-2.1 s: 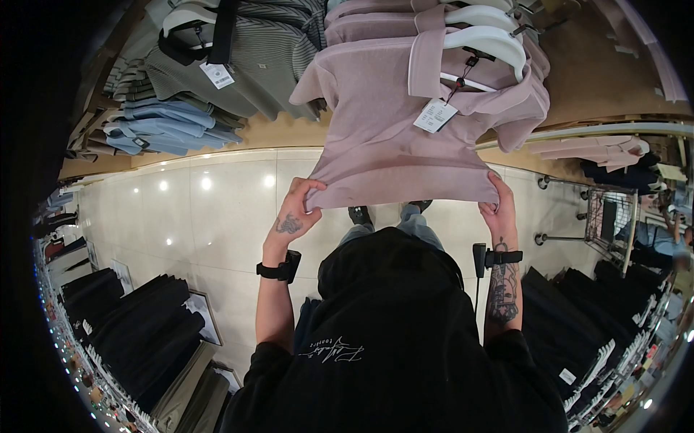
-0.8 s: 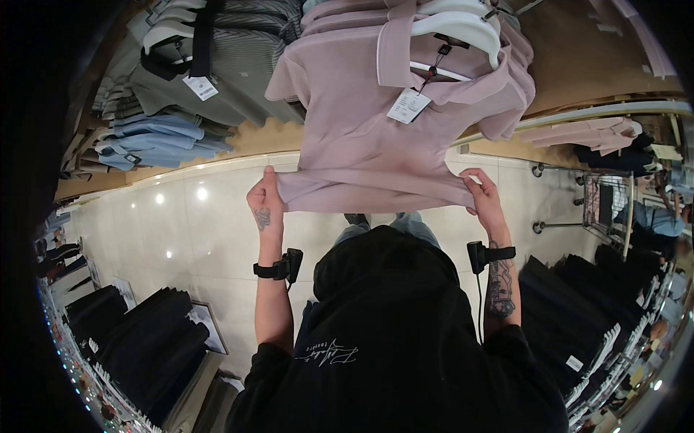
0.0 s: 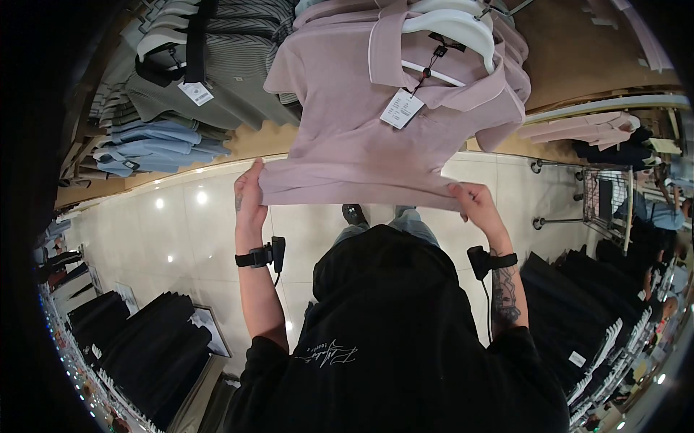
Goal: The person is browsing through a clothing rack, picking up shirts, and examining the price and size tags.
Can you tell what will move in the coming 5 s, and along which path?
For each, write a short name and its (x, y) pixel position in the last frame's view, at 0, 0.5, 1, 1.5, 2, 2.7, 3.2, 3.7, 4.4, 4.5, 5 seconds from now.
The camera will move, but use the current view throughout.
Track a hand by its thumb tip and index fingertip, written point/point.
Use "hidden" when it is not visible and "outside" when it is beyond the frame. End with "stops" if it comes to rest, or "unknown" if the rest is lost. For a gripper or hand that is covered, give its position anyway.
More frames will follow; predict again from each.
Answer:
pink polo shirt with tags on a white hanger: (380, 119) (388, 119) (413, 125) (421, 117) (422, 113) (416, 106) (440, 101) (451, 99) (451, 101) (448, 100) (443, 100)
left hand: (259, 157)/(267, 168) (287, 176)/(292, 174) (298, 146)/(307, 149) (328, 146)/(332, 147) (329, 141)/(335, 141) (440, 111)/(414, 81) (445, 155)/(450, 124) (447, 135)/(461, 127) (447, 139)/(458, 133) (441, 137)/(453, 133) (428, 136)/(437, 128)
right hand: (451, 190)/(450, 201) (492, 171)/(480, 173) (488, 192)/(489, 186) (515, 159)/(503, 159) (518, 147)/(505, 147) (437, 175)/(434, 172) (482, 144)/(478, 133) (475, 152)/(475, 138) (476, 156)/(474, 141) (474, 155)/(471, 142) (466, 155)/(468, 144)

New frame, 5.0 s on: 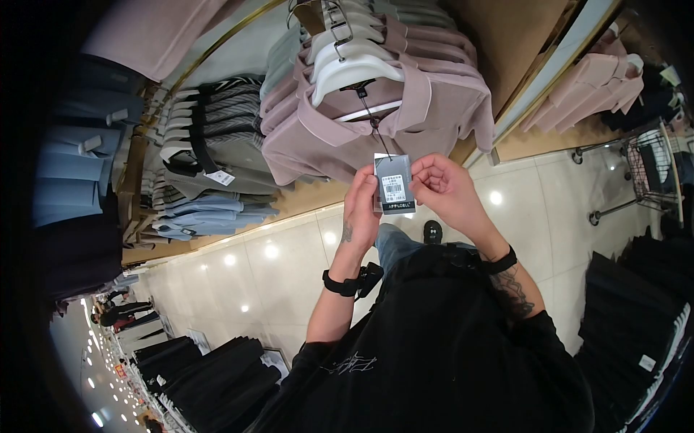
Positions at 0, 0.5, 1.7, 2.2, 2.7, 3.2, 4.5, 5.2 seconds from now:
left hand: (373, 178)/(384, 167) (377, 184)/(381, 155) (379, 184)/(383, 167) (379, 182)/(382, 166) (382, 180)/(376, 146) (381, 180)/(374, 147) (370, 169)/(392, 160) (374, 166)/(396, 157)
right hand: (410, 185)/(411, 173) (391, 207)/(390, 180) (411, 184)/(412, 178) (409, 187)/(413, 178) (407, 194)/(413, 179) (406, 184)/(405, 153) (405, 182)/(394, 150) (412, 173)/(408, 139)

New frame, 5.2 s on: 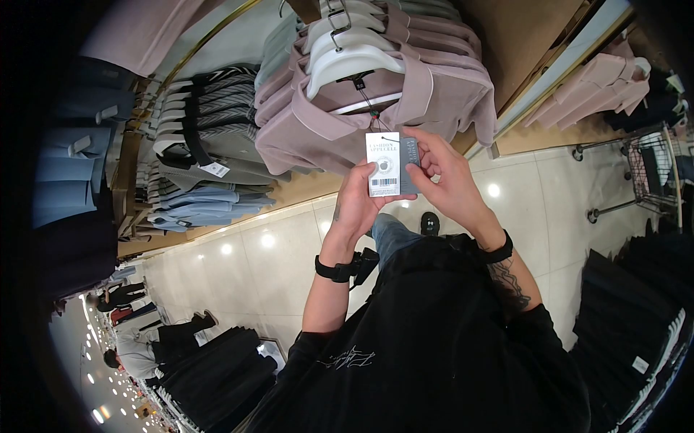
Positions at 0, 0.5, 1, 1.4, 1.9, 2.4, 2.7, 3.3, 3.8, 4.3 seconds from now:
pink polo shirt with tags on a white hanger: (371, 134) (370, 133) (370, 133) (372, 134) (371, 135) (367, 133) (362, 133) (351, 137) (276, 154) (223, 145)
left hand: (371, 162)/(395, 151) (370, 160)/(395, 151) (371, 157)/(394, 151) (376, 161)/(384, 145) (363, 161)/(382, 155) (356, 160)/(381, 172) (271, 141)/(259, 126) (267, 144)/(257, 138) (228, 178)/(221, 153) (270, 206)/(276, 190)
right hand: (412, 170)/(409, 134) (410, 168)/(408, 132) (409, 168)/(407, 131) (412, 166)/(413, 135) (405, 185)/(392, 175) (438, 141)/(438, 119) (456, 95)/(456, 62) (443, 71)/(450, 57) (437, 6)/outside unknown

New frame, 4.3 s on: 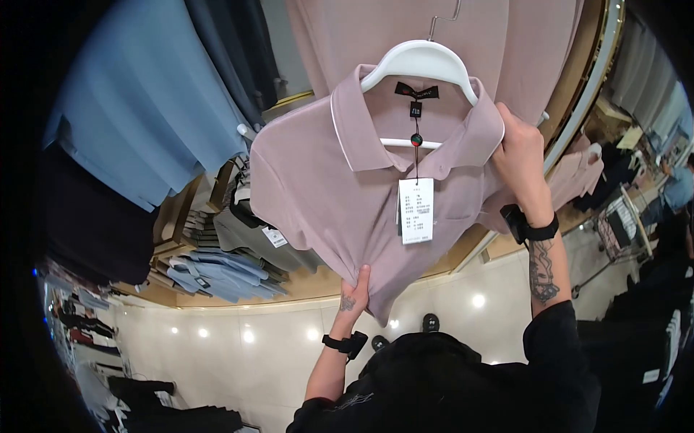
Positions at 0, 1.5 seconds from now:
pink polo shirt with tags on a white hanger: (385, 206) (350, 270)
left hand: (367, 266)/(362, 259) (294, 352)/(294, 346)
right hand: (492, 127)/(494, 115) (442, 205)/(446, 195)

